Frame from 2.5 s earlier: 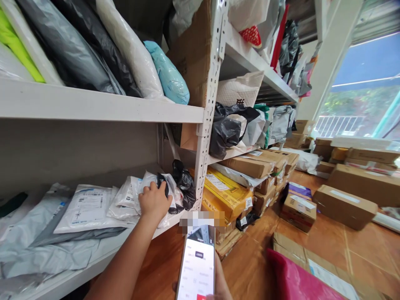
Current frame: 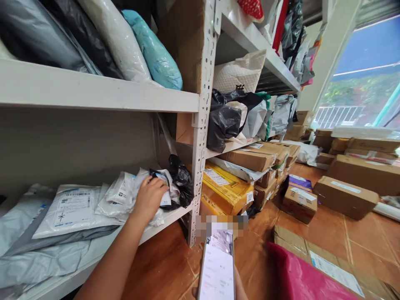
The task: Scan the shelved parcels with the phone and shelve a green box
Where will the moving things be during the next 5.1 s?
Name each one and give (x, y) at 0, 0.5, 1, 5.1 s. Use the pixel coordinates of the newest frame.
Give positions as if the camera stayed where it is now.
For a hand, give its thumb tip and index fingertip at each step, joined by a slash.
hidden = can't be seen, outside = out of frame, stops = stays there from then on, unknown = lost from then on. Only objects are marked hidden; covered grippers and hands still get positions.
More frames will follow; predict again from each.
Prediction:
smartphone: hidden hidden (211, 270) (209, 257)
small black parcel with white label: (166, 188) (163, 190) (162, 190) (149, 192)
left hand: (159, 188)/(166, 186) (169, 190)/(166, 188) (166, 189)/(167, 191) (166, 186)/(165, 179)

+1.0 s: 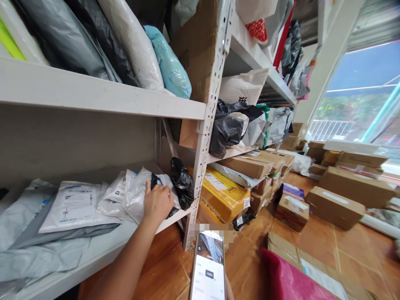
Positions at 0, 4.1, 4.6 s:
smartphone: (209, 272) (209, 258) (186, 200)
small black parcel with white label: (164, 192) (152, 192) (151, 189)
left hand: (168, 191)/(169, 193) (169, 187)/(167, 181) (164, 191)/(164, 184)
right hand: (217, 274)/(208, 247) (220, 275)/(212, 240) (199, 193)/(188, 186)

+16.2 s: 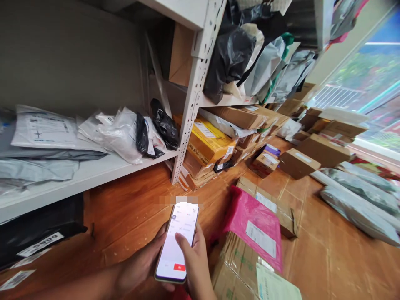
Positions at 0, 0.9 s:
smartphone: (177, 241) (176, 231)
left hand: (167, 230)/(186, 228) (165, 252)/(180, 217)
right hand: (178, 232)/(184, 220) (186, 245)/(179, 218)

